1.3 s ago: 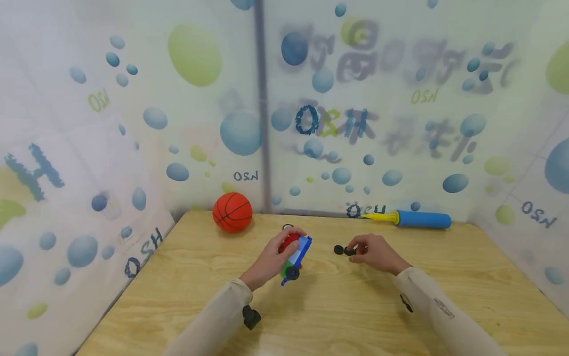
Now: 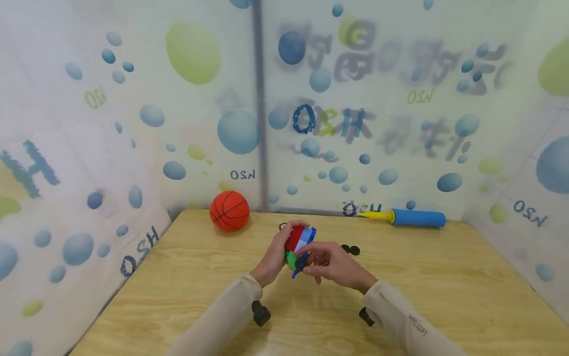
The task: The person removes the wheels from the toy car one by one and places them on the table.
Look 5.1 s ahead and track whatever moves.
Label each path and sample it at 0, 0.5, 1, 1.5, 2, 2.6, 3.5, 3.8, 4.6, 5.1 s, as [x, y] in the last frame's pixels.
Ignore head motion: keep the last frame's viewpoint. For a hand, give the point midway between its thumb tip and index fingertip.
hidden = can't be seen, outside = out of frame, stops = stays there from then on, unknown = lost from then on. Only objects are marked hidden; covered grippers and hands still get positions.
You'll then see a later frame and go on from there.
multicolored toy block car: [299, 247] [299, 247] [299, 246] [301, 246] [298, 245] [301, 247] [294, 252] [294, 252] [292, 258] [293, 258]
black toy wheel: [300, 263] [299, 262] [302, 264] [304, 265] [311, 264] [317, 251] [342, 245] [347, 243] [358, 245] [363, 248]
left hand: [294, 223] [298, 227] [303, 233] [306, 234] [301, 231] [304, 230] [297, 233] [297, 234] [298, 242] [299, 242]
right hand: [294, 263] [290, 265] [291, 268] [293, 271] [292, 266] [306, 252] [333, 247] [339, 246] [351, 246] [356, 249]

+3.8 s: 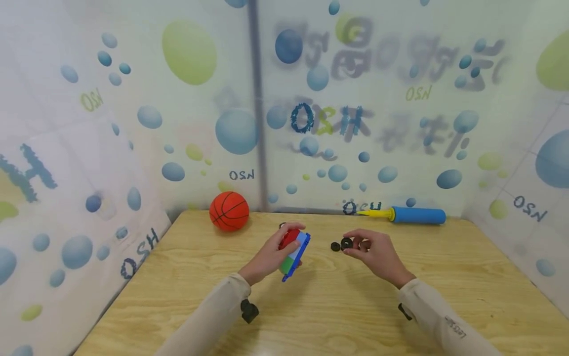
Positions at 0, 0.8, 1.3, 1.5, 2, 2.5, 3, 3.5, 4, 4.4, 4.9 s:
multicolored toy block car: [293, 252] [292, 257] [292, 258] [293, 259] [292, 261] [295, 262] [294, 262] [295, 261] [296, 260] [299, 264] [303, 261]
black toy wheel: [347, 242] [357, 244] [363, 246] stops
left hand: [297, 234] [298, 241] [299, 242] [300, 243] [300, 246] [304, 248] [303, 248] [303, 246] [302, 242] [304, 244] [305, 250]
right hand: [339, 246] [351, 245] [356, 248] [358, 249] [359, 251] [360, 252] [359, 251] [359, 250] [333, 250] [308, 249] [307, 254]

